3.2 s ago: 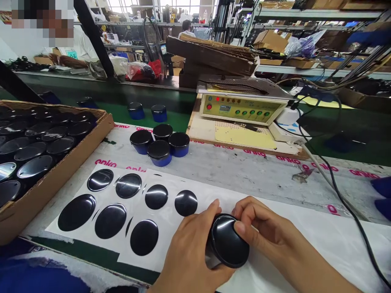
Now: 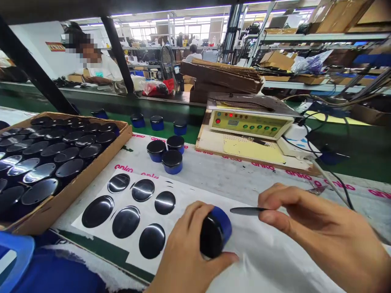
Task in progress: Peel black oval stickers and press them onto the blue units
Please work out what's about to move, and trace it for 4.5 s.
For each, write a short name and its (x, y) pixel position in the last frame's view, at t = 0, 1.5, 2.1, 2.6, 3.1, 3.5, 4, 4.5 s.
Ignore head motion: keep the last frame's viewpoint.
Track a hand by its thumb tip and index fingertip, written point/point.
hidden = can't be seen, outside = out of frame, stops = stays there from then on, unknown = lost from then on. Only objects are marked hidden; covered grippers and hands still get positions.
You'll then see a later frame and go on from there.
blue unit with black top: (215, 232) (224, 236) (223, 234) (187, 129) (180, 129) stops
blue unit with black top: (172, 162) (172, 162) (172, 162) (172, 162) (172, 162) (172, 162) (173, 159) (230, 259)
black oval sticker: (247, 211) (225, 232) (224, 231) (197, 166) (180, 125) stops
black oval sticker: (152, 241) (152, 241) (152, 241) (152, 241) (152, 241) (152, 237) (195, 250) (267, 270)
left hand: (224, 252)/(208, 206) (228, 255)/(214, 202) (222, 247)/(224, 206) (199, 124)/(195, 115) (158, 195)/(172, 192) (154, 198)/(171, 193) (180, 166)/(173, 147) (237, 288)/(224, 217)
right hand: (258, 210)/(264, 211) (231, 214)/(239, 228) (244, 209)/(242, 219) unknown

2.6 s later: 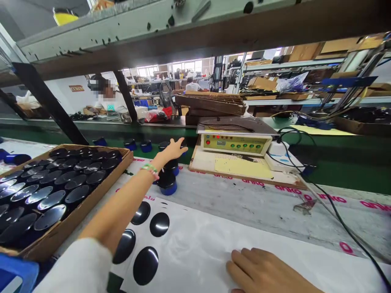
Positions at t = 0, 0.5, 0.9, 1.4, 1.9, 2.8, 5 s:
blue unit with black top: (180, 151) (150, 156) stops
blue unit with black top: (167, 184) (167, 184) (167, 184) (168, 180) (218, 280) (220, 279) (169, 154)
blue unit with black top: (172, 167) (172, 167) (172, 167) (172, 167) (172, 167) (172, 167) (183, 284)
black oval sticker: (173, 191) (149, 153) stops
black oval sticker: (145, 265) (145, 265) (144, 259) (182, 268) (241, 281) (213, 265) (168, 152)
left hand: (189, 147)/(185, 139) (151, 215)/(164, 212) (150, 220)/(165, 214) (173, 186)/(167, 169) outside/(212, 235) outside/(211, 233) outside/(200, 261)

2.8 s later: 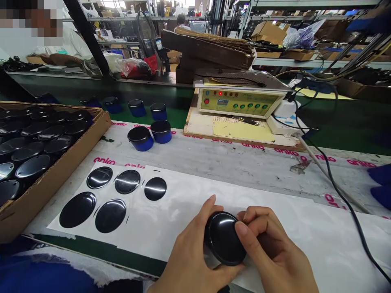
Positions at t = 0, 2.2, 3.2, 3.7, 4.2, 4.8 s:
blue unit with black top: (224, 239) (160, 105) stops
blue unit with black top: (161, 131) (183, 244) (213, 230) (217, 236) stops
black oval sticker: (227, 238) (156, 101) stops
black oval sticker: (155, 189) (155, 189) (205, 222) (240, 245) (219, 236) (219, 235)
left hand: (233, 264)/(212, 198) (190, 265)/(204, 226) (225, 258)/(204, 191) (225, 256)/(211, 196) (227, 261)/(212, 196) (227, 259)/(213, 197)
right hand: (240, 224)/(246, 242) (184, 212)/(181, 204) unknown

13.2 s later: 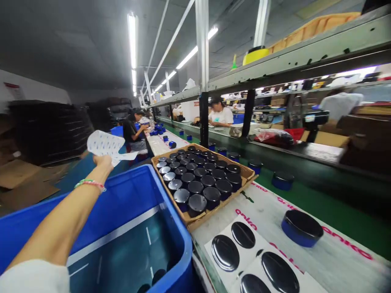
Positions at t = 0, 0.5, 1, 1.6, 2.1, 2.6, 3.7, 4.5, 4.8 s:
blue unit with black top: (302, 229) (302, 229) (352, 265) hidden hidden hidden hidden hidden hidden

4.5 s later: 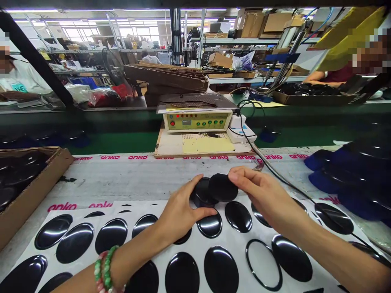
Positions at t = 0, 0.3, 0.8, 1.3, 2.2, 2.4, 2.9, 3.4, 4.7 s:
blue unit with black top: (203, 194) (210, 205) (210, 207) (210, 207) (211, 204) (213, 204) (145, 122) (146, 131) (146, 131)
black oval sticker: (222, 188) (212, 203) (211, 204) (212, 205) (212, 201) (213, 201) (144, 118) (144, 127) (144, 127)
left hand: (215, 213)/(203, 175) (216, 227)/(210, 184) (215, 226)/(211, 186) (215, 224)/(212, 188) (211, 219)/(223, 194) (210, 222)/(233, 207) (153, 119)/(151, 116) (229, 223)/(241, 205) (273, 248)/(288, 250)
right hand: (232, 173)/(235, 186) (222, 188)/(223, 200) (221, 191)/(223, 201) (222, 195)/(226, 203) (251, 192)/(251, 201) (346, 197)/(349, 214) outside outside (323, 264)/(296, 230)

